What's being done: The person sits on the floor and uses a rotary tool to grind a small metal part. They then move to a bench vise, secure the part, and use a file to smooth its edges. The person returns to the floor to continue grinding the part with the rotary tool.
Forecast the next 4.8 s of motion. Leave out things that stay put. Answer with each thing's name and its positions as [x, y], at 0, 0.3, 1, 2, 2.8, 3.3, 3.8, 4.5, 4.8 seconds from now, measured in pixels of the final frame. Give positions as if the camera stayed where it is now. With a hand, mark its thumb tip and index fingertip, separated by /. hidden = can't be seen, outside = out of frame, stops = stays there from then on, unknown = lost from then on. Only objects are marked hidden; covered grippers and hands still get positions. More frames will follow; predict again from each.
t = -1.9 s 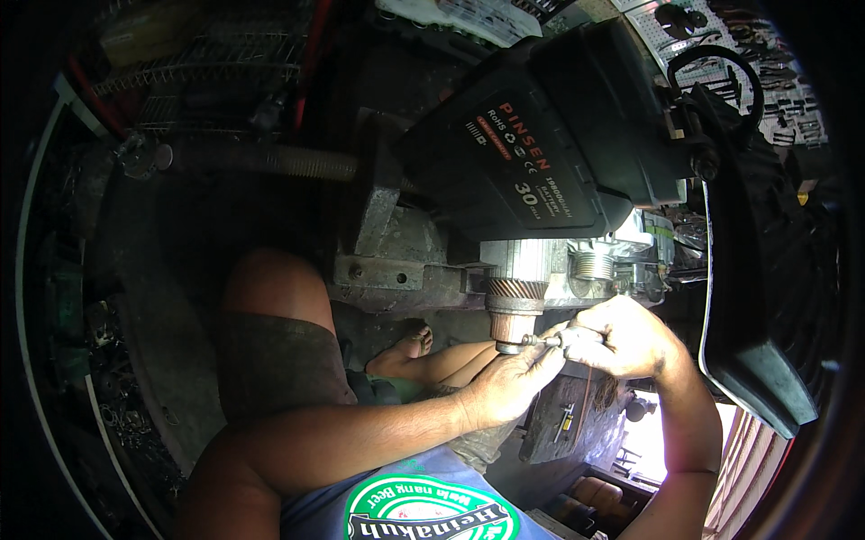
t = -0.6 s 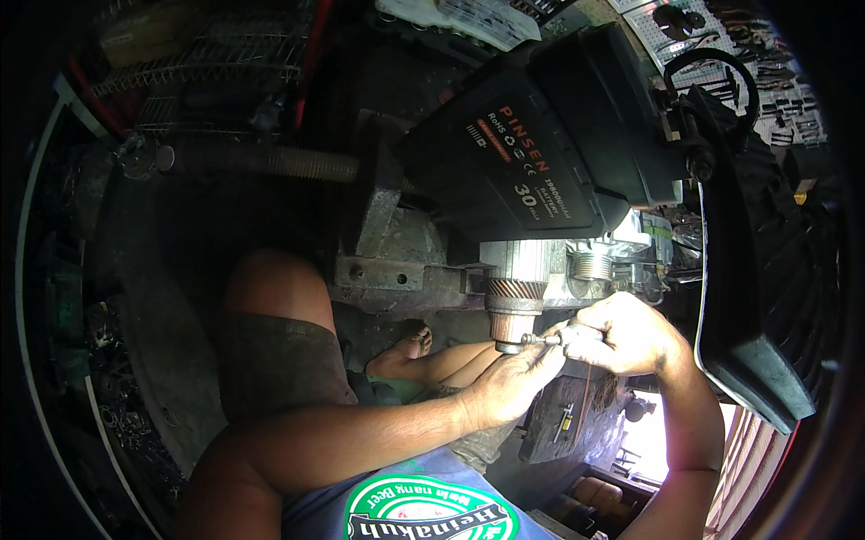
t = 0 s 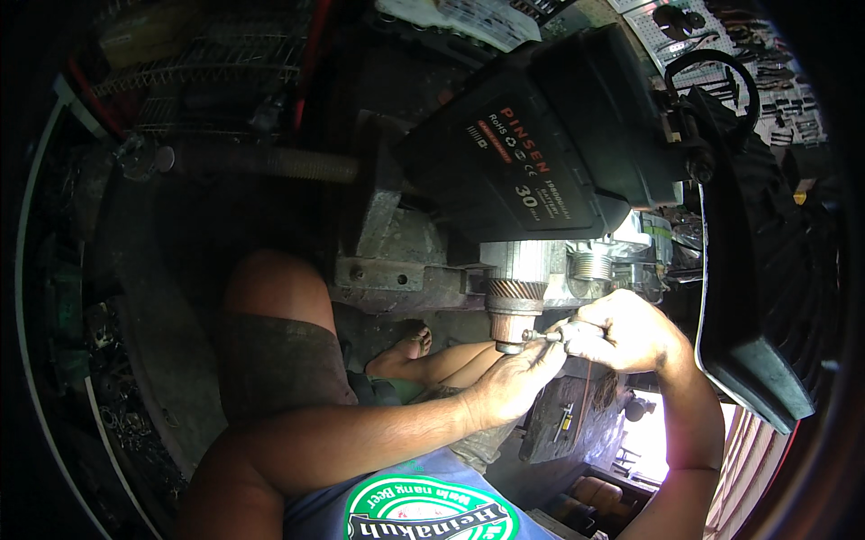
left hand: [562, 351]/[565, 347] [563, 346]/[567, 346] [567, 349]/[562, 337] [565, 346]/[560, 333] [564, 339]/[567, 333] [565, 344]/[566, 335] [564, 346]/[566, 335] [563, 349]/[566, 328] [563, 352]/[564, 329]

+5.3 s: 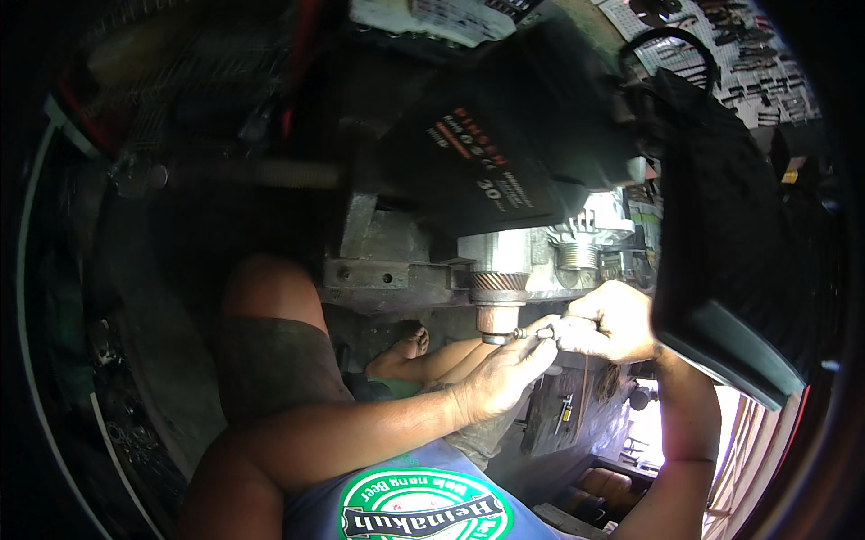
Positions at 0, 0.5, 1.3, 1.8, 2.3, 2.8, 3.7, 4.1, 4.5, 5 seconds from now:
gray and red rotary tool: [581, 328] [558, 404] [524, 424] [532, 420] [600, 374] [577, 337] [574, 334] [574, 330] stops
left hand: [556, 351]/[561, 325] [506, 420]/[521, 387] [447, 350]/[489, 295] [433, 358]/[459, 310] [554, 372]/[558, 329] [545, 350]/[550, 333] [544, 365]/[560, 340] [549, 349]/[562, 334] [550, 348]/[563, 336] [550, 344]/[564, 329]
right hand: [565, 344]/[582, 340] [547, 396]/[536, 401] [524, 410]/[502, 407] [538, 405]/[515, 398] [585, 387]/[584, 359] [555, 344]/[571, 334] [557, 342]/[581, 336] [557, 340]/[581, 334] stops

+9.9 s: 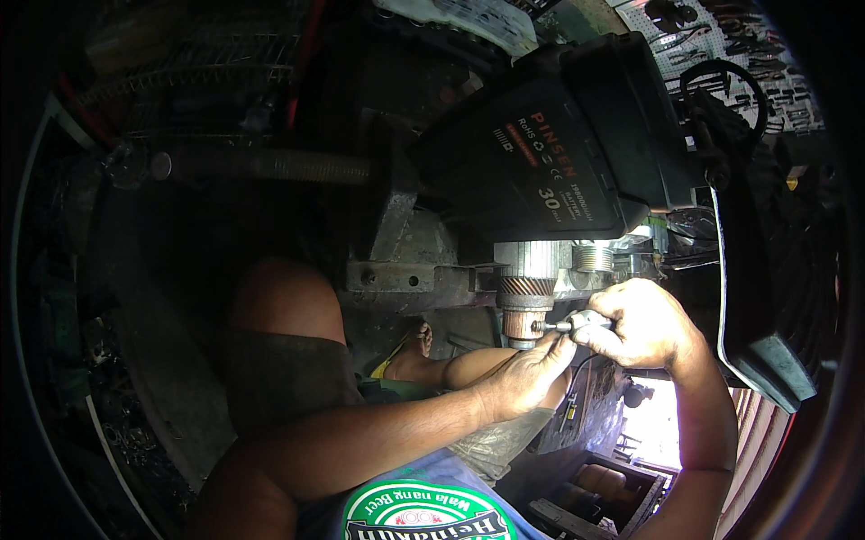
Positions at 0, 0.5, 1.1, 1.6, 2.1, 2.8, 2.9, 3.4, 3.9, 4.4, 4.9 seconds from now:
gray and red rotary tool: [595, 323] [594, 324] [594, 328] [594, 330] [595, 329] [596, 322] [596, 323] [605, 343] [580, 434] [506, 439] [520, 433]
left hand: [570, 340]/[574, 330] [570, 343]/[575, 331] [572, 346]/[581, 332] [571, 348]/[581, 338] [572, 347]/[583, 333] [570, 342]/[579, 335] [571, 342]/[575, 332] [577, 387]/[568, 362] [501, 394]/[528, 348] [461, 373]/[518, 326] [466, 362]/[514, 302]
right hand: [581, 338]/[602, 326] [583, 341]/[600, 330] [582, 345]/[599, 332] [585, 344]/[598, 335] [584, 344]/[600, 334] [583, 338]/[602, 329] [583, 339]/[602, 329] [591, 355]/[604, 351] [590, 403]/[562, 411] [514, 407]/[489, 420] [535, 391]/[507, 404]

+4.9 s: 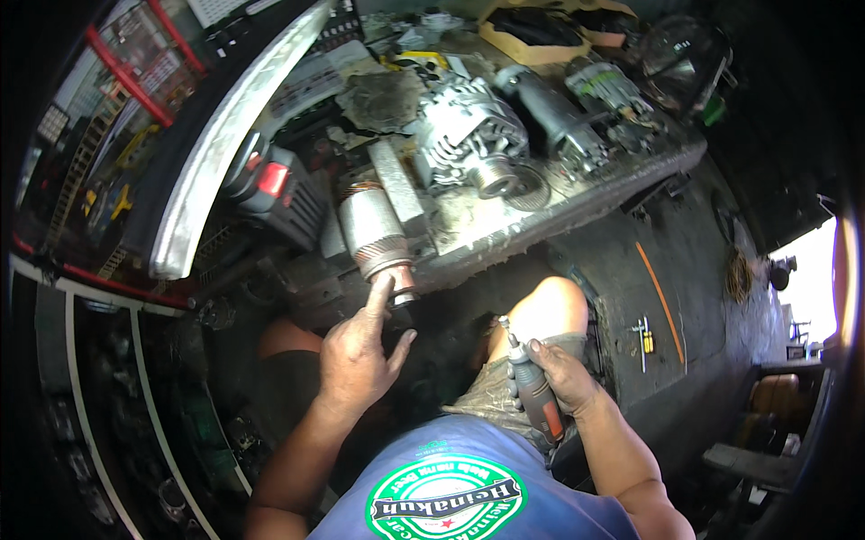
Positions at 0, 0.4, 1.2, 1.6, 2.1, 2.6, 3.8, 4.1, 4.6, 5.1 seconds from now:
gray and red rotary tool: [535, 391] [540, 398] [537, 398] [532, 399] [545, 386] [535, 393] [532, 376] [525, 376] [521, 386] [523, 396]
motor armature with copper commutator: [377, 240] [377, 240] [377, 240] [377, 240] [377, 240] [377, 240] [376, 238] [376, 238] [384, 269] [368, 265]
left hand: [409, 335]/[384, 273] [410, 340]/[375, 275] [409, 347]/[371, 285] [408, 353]/[371, 290] [417, 362]/[390, 302] [412, 334]/[388, 274] [396, 272]/[405, 280] [393, 278]/[416, 278] [396, 294]/[424, 285] [404, 287]/[428, 300]
right hand: [531, 339]/[511, 363] [545, 338]/[515, 365] [540, 341]/[512, 367] [535, 344]/[508, 363] [542, 352]/[527, 349] [550, 350]/[518, 353] [538, 348]/[501, 351] [532, 342]/[498, 346] [536, 351]/[504, 354] [538, 362]/[509, 363]

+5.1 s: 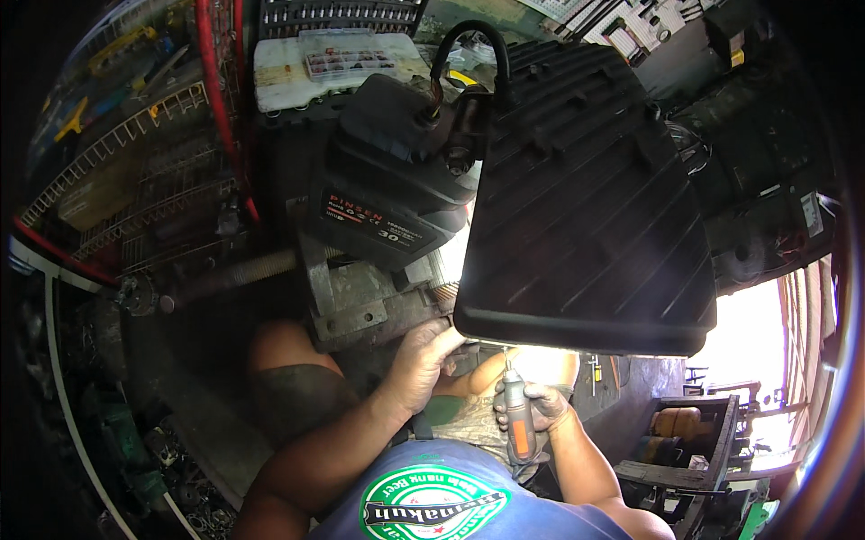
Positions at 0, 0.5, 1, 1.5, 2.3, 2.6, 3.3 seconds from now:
gray and red rotary tool: [519, 418] [520, 424] [528, 413] [606, 370] [614, 388] stops
motor armature with copper commutator: [446, 298] [450, 284] [455, 269] [434, 265] [432, 261] [445, 267] [448, 270]
orange hacksaw blade: [615, 373] [615, 373] [615, 373] [615, 373] [600, 322] [609, 338] [657, 299]
left hand: [461, 322]/[477, 335] [462, 358]/[462, 333] [451, 319]/[441, 319] [414, 295]/[421, 309] [416, 293]/[422, 306] [431, 312]/[442, 316] [439, 320]/[452, 332]
right hand: [532, 390]/[497, 390] [525, 390]/[486, 386] [517, 401]/[489, 393] [588, 370]/[605, 358] [594, 318]/[599, 317] [591, 319]/[592, 318] [657, 290]/[660, 284]

